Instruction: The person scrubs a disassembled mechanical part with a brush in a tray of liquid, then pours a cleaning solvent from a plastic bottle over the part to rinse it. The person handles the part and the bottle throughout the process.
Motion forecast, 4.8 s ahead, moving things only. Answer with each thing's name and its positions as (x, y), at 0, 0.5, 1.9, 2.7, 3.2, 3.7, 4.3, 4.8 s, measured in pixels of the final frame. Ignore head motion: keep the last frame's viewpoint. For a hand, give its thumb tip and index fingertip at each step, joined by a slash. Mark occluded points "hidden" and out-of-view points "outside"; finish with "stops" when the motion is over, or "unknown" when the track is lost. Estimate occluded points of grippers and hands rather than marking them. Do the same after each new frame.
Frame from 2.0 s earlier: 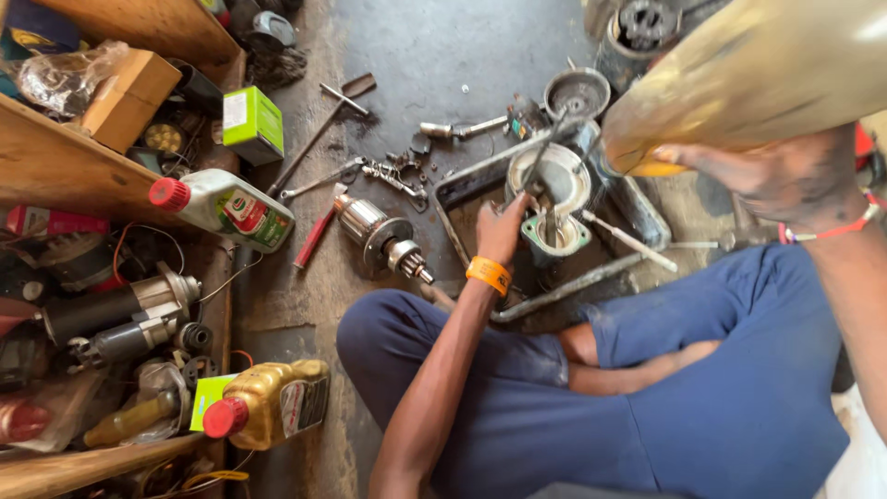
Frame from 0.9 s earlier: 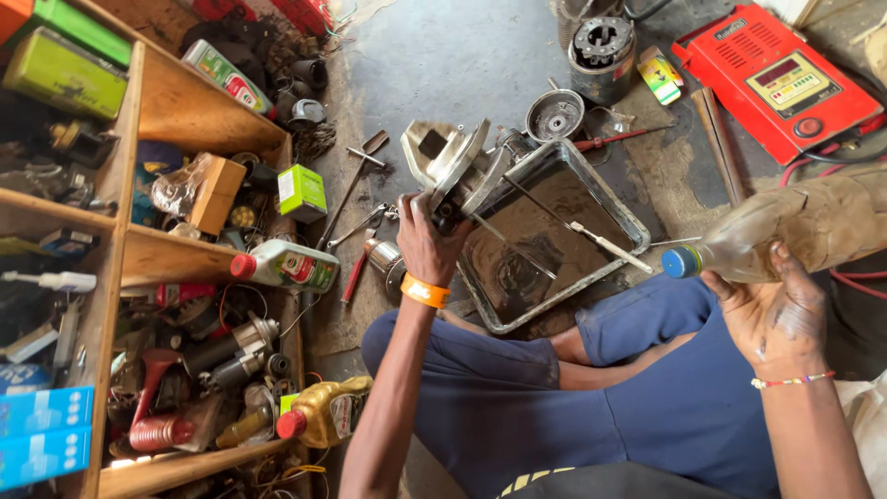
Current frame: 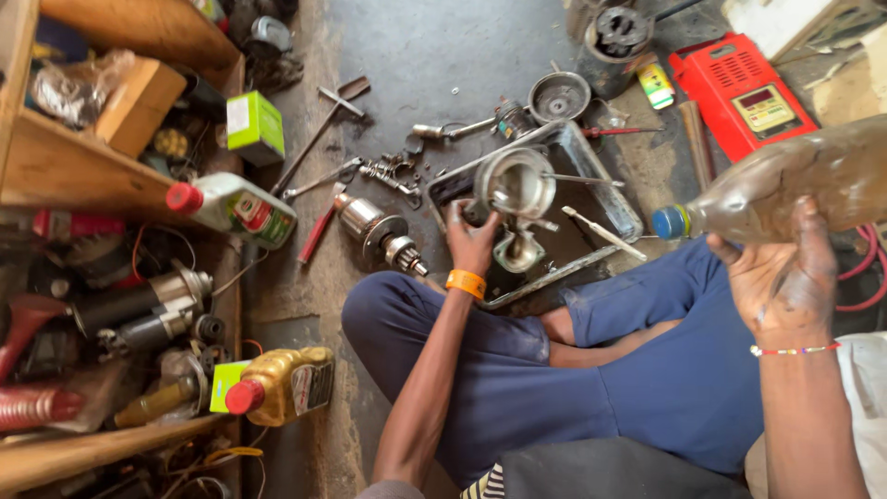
metal starter motor housing with long bolts: (516, 198) (530, 211) (528, 213) (539, 221) (543, 225) (542, 228) (539, 216) (528, 212)
clear plastic solvent bottle with blue cap: (790, 187) (714, 153) (673, 119) (636, 101) (542, 116) (529, 126) (595, 98) (650, 92)
left hand: (499, 207)/(481, 202) (512, 219)/(492, 221) (508, 223)/(504, 227) (516, 226)/(513, 230) (518, 228)/(510, 234) (519, 230)/(520, 230) (515, 224)/(509, 231) (525, 220)/(496, 208)
right hand: (808, 205)/(787, 183) (645, 221)/(634, 208) (592, 201)/(578, 185) (566, 172)/(562, 148) (568, 165)/(553, 138) (563, 168)/(550, 139) (575, 150)/(568, 116) (583, 158)/(604, 106)

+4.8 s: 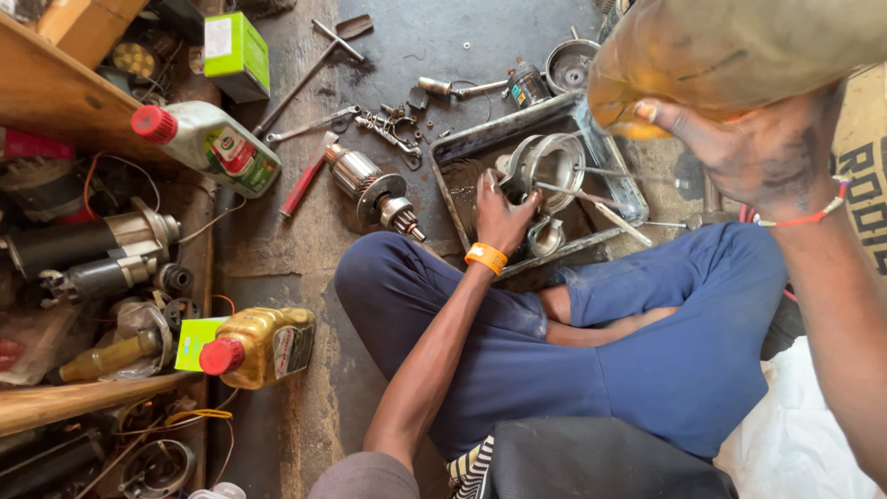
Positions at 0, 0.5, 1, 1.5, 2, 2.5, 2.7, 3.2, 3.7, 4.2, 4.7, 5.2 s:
metal starter motor housing with long bolts: (541, 184) (548, 134) (557, 135) (550, 161) (534, 152) (545, 170) (551, 173) (554, 170) (551, 156) (551, 171) (551, 182) (551, 188)
clear plastic solvent bottle with blue cap: (735, 55) (746, 31) (727, 24) (774, 26) (800, 127) (756, 120) (744, 102) (734, 148) (751, 143) (759, 99) (790, 78) (798, 59)
left hand: (538, 192)/(507, 177) (544, 189)/(522, 144) (542, 184)/(518, 143) (526, 168)/(517, 154) (502, 172)/(520, 177) (524, 192)/(545, 186) (530, 199)/(551, 195) (524, 192)/(546, 192) (520, 172)/(543, 169) (521, 189)/(542, 196) (521, 195)/(528, 207) (531, 201)/(536, 211)
right hand: (640, 126)/(678, 67) (663, 103)/(693, 55) (687, 73)/(725, 25) (773, 38)/outside (790, 141)/(786, 121) (688, 162)/(737, 111) (689, 160)/(718, 116) (659, 184)/(666, 155) (687, 174)/(689, 149) (726, 135)/(740, 95) (739, 119)/(743, 64) (753, 94)/(764, 42)

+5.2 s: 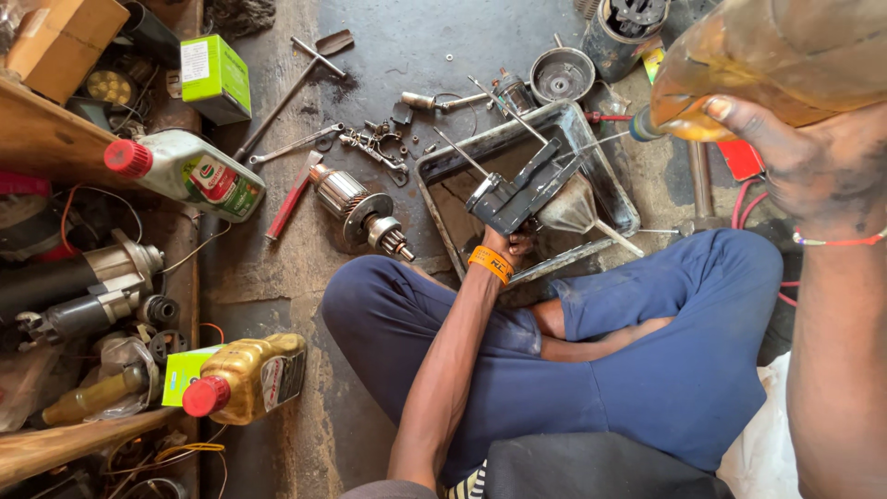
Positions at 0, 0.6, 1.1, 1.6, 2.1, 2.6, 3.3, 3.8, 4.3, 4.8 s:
metal starter motor housing with long bolts: (535, 191) (525, 177) (528, 174) (533, 149) (517, 126) (520, 135) (539, 136) (550, 134) stops
clear plastic solvent bottle with blue cap: (776, 69) (769, 74) (760, 90) (787, 155) (793, 142) (764, 55) outside outside outside outside
left hand: (515, 205)/(520, 215) (504, 197)/(518, 213) (502, 195)/(517, 214) (498, 158)/(508, 154) (511, 170)/(502, 119) (503, 171)/(526, 134) (516, 179)/(544, 146) stops
right hand: (732, 105)/(741, 52) (727, 118)/(765, 59) (727, 119)/(782, 65) (777, 169)/(772, 141) (857, 150)/(821, 122) (767, 74)/(770, 28) (694, 21)/outside (704, 5)/outside outside outside

